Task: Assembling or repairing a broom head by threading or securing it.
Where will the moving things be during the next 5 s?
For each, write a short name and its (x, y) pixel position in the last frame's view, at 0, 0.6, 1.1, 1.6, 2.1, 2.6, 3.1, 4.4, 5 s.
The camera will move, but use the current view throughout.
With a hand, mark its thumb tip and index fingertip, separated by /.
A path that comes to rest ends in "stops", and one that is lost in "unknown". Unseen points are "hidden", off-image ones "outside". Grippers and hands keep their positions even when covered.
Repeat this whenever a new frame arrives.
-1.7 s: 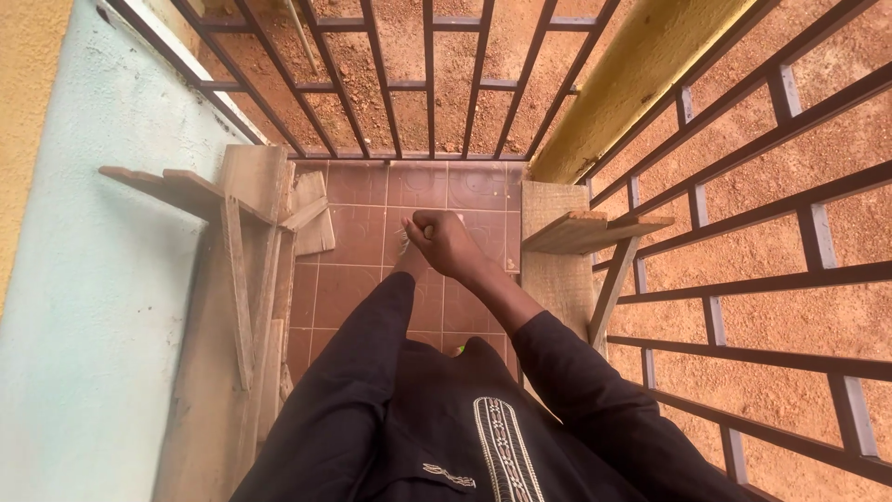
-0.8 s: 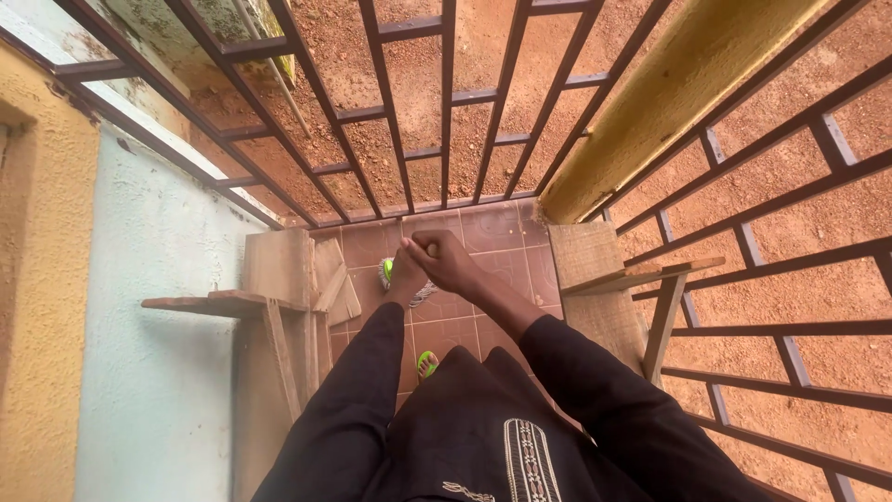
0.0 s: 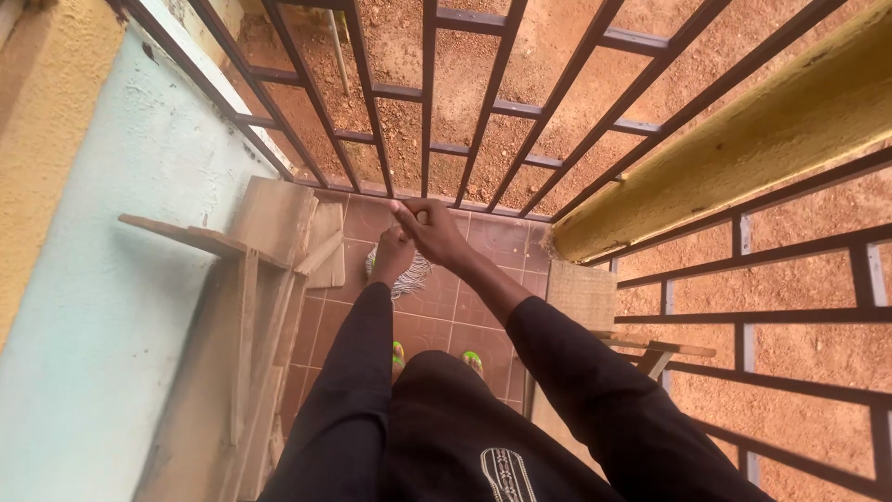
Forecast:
string mop with green cap and wooden handle: (404, 248) (404, 286) (379, 334) (341, 475) outside outside outside outside outside
left hand: (419, 224)/(412, 237) (416, 272)/(415, 283) (394, 307)/(394, 310) (363, 415)/(363, 401) (337, 445)/(342, 445) outside outside outside outside
right hand: (391, 204)/(405, 231) (397, 258)/(418, 280) (365, 296)/(390, 314) (321, 419)/(351, 429) outside outside outside outside outside

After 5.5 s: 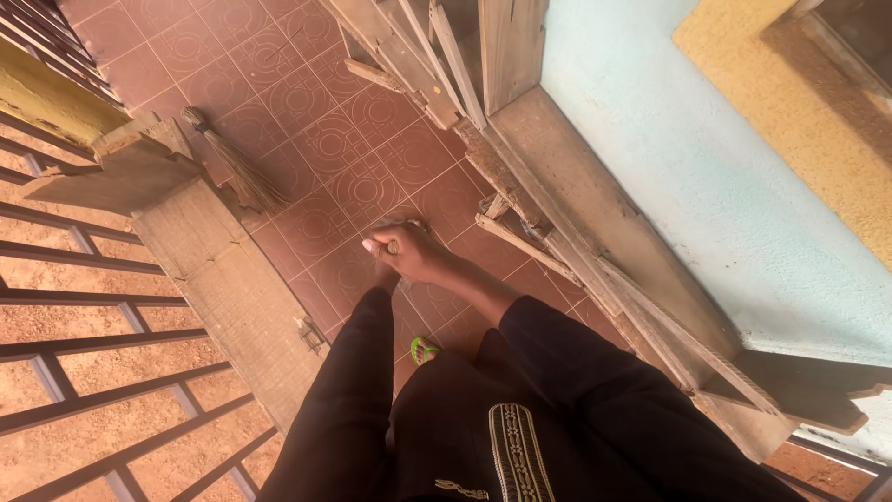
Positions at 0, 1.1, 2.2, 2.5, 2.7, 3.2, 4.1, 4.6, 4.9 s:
string mop with green cap and wooden handle: (396, 244) (356, 187) (381, 122) (344, 129) (305, 136) (297, 72) outside outside outside
left hand: (397, 229)/(399, 225) (361, 194)/(360, 194) (392, 140)/(395, 135) (362, 142)/(358, 138) (331, 156)/(325, 162) (312, 97)/(323, 97) (263, 31)/(273, 34) (268, 23)/(268, 35) (264, 12)/(285, 18)
right hand: (364, 244)/(386, 249) (285, 206)/(310, 210) (350, 119)/(370, 123) (316, 105)/(334, 114) (269, 98)/(280, 109) (240, 64)/(261, 64) outside outside outside

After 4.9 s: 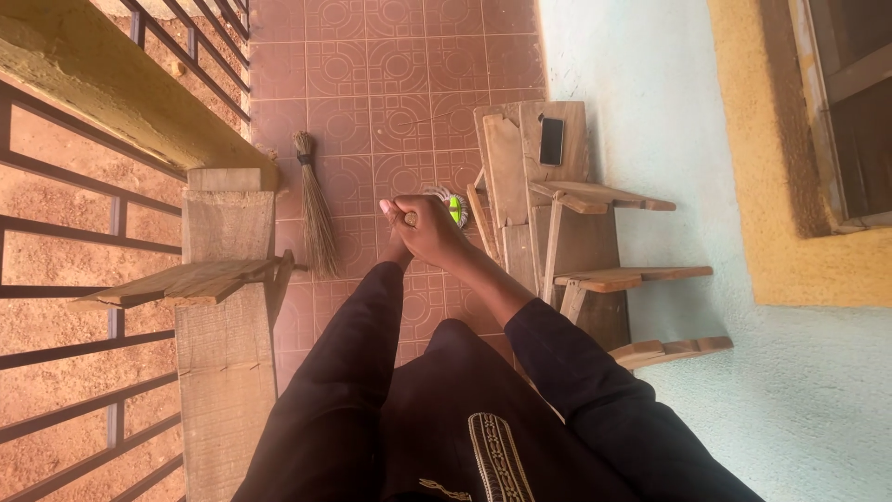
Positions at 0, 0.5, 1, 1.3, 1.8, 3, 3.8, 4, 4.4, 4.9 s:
string mop with green cap and wooden handle: (436, 212) (380, 189) (407, 137) (359, 123) (365, 79) outside (459, 23) (459, 17) (460, 18) (439, 20)
left hand: (407, 201)/(426, 202) (398, 202)/(393, 198) (385, 146)/(411, 147) (378, 144)/(375, 138) (379, 109)/(386, 113) outside outside/(460, 22) outside/(456, 18) (481, 1)/(463, 25) (451, 47)/(446, 51)
right hand: (381, 205)/(406, 220) (363, 190)/(367, 190) (357, 123)/(379, 131) (317, 76)/(341, 96) (307, 59)/(329, 74) outside (535, 147)/(569, 140) (538, 150)/(564, 146) (528, 114)/(561, 115) (411, 10)/(429, 26)

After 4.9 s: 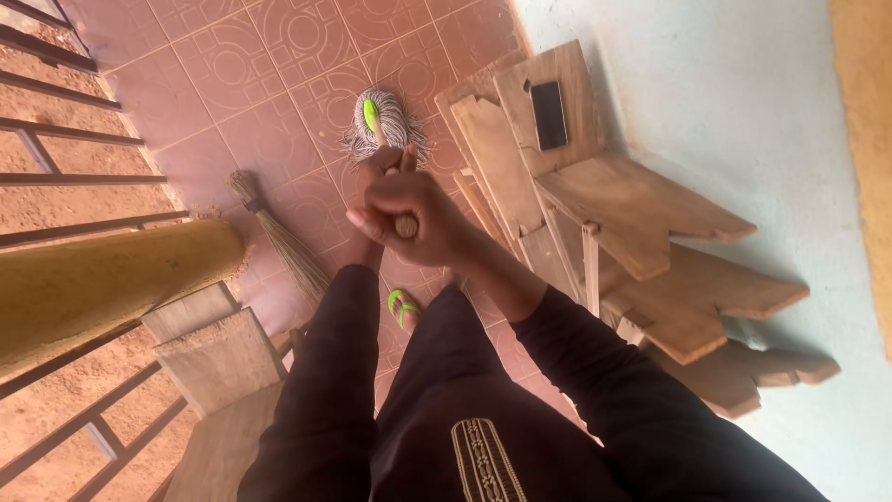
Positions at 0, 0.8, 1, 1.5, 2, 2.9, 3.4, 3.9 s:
string mop with green cap and wooden handle: (383, 151) (371, 285) (392, 289) (449, 348) (490, 416) (468, 456) (482, 451) (507, 490)
left hand: (408, 150)/(401, 151) (398, 264)/(387, 255) (396, 255)/(410, 252) (461, 317)/(455, 310) (485, 344)/(503, 347) (507, 408)/(503, 393) (512, 414)/(509, 403) (518, 462)/(502, 450)
right hand: (348, 216)/(385, 216) (320, 393)/(366, 389) (345, 400)/(377, 403) (440, 455)/(453, 440) outside outside outside outside

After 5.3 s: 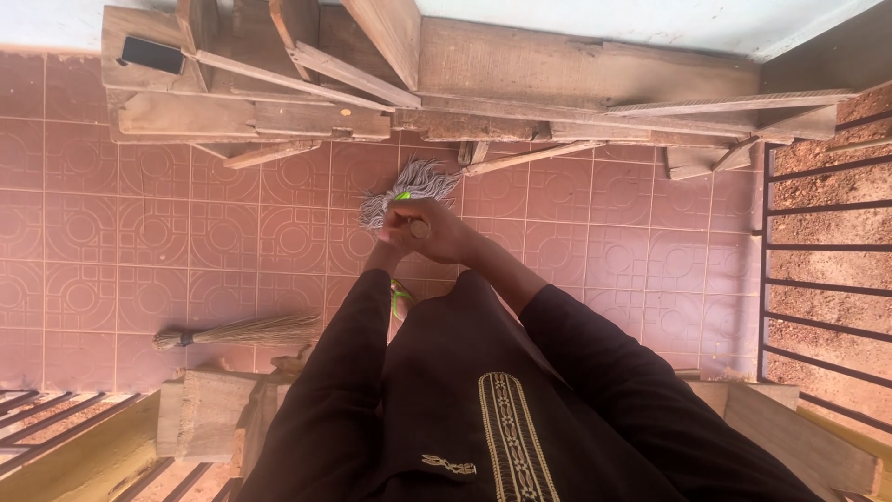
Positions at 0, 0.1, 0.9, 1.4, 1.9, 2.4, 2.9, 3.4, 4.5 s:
string mop with green cap and wooden handle: (407, 205) (414, 206) (565, 177) (601, 168) (635, 161) (652, 174) (636, 201) (720, 227) (823, 209)
left hand: (424, 231)/(417, 212) (440, 227)/(434, 215) (575, 198)/(573, 173) (584, 183)/(580, 180) (597, 196)/(591, 187) (619, 202)/(597, 199) (611, 238)/(606, 228) (675, 237)/(663, 248) (777, 240)/(776, 240)
right hand: (381, 238)/(395, 236) (398, 222)/(424, 230) (585, 152)/(576, 161) (615, 145)/(615, 171) (660, 126)/(656, 153) (633, 146)/(623, 168) (679, 180)/(651, 195) (731, 215)/(717, 228) outside/(859, 216)

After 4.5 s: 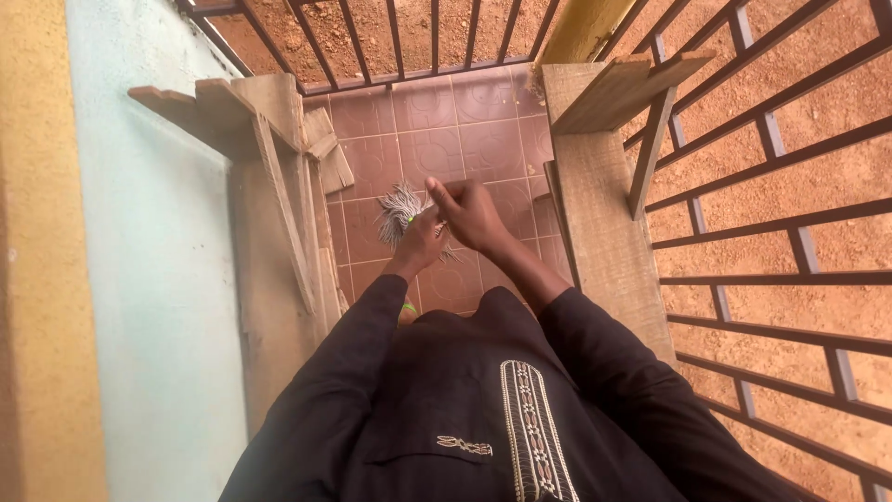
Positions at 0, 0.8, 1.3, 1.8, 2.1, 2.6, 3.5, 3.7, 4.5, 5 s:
string mop with green cap and wooden handle: (422, 219) (381, 175) (406, 141) (448, 127) (466, 104) (467, 97) (368, 76) (373, 65) (362, 67) (440, 50)
left hand: (451, 225)/(448, 217) (420, 181)/(416, 176) (429, 154)/(427, 150) (464, 135)/(460, 133) (475, 127)/(471, 131) (488, 116)/(484, 113) (386, 99)/(387, 97) (393, 83)/(396, 83) (388, 87)/(386, 85) (461, 91)/(457, 94)
right hand: (426, 187)/(433, 219) (401, 125)/(407, 163) (418, 106)/(426, 141) (454, 55)/(467, 92) (468, 81)/(479, 116) (484, 42)/(495, 84) (356, 28)/(375, 68) (362, 21)/(382, 58) (364, 16)/(382, 52) (427, 15)/(443, 43)

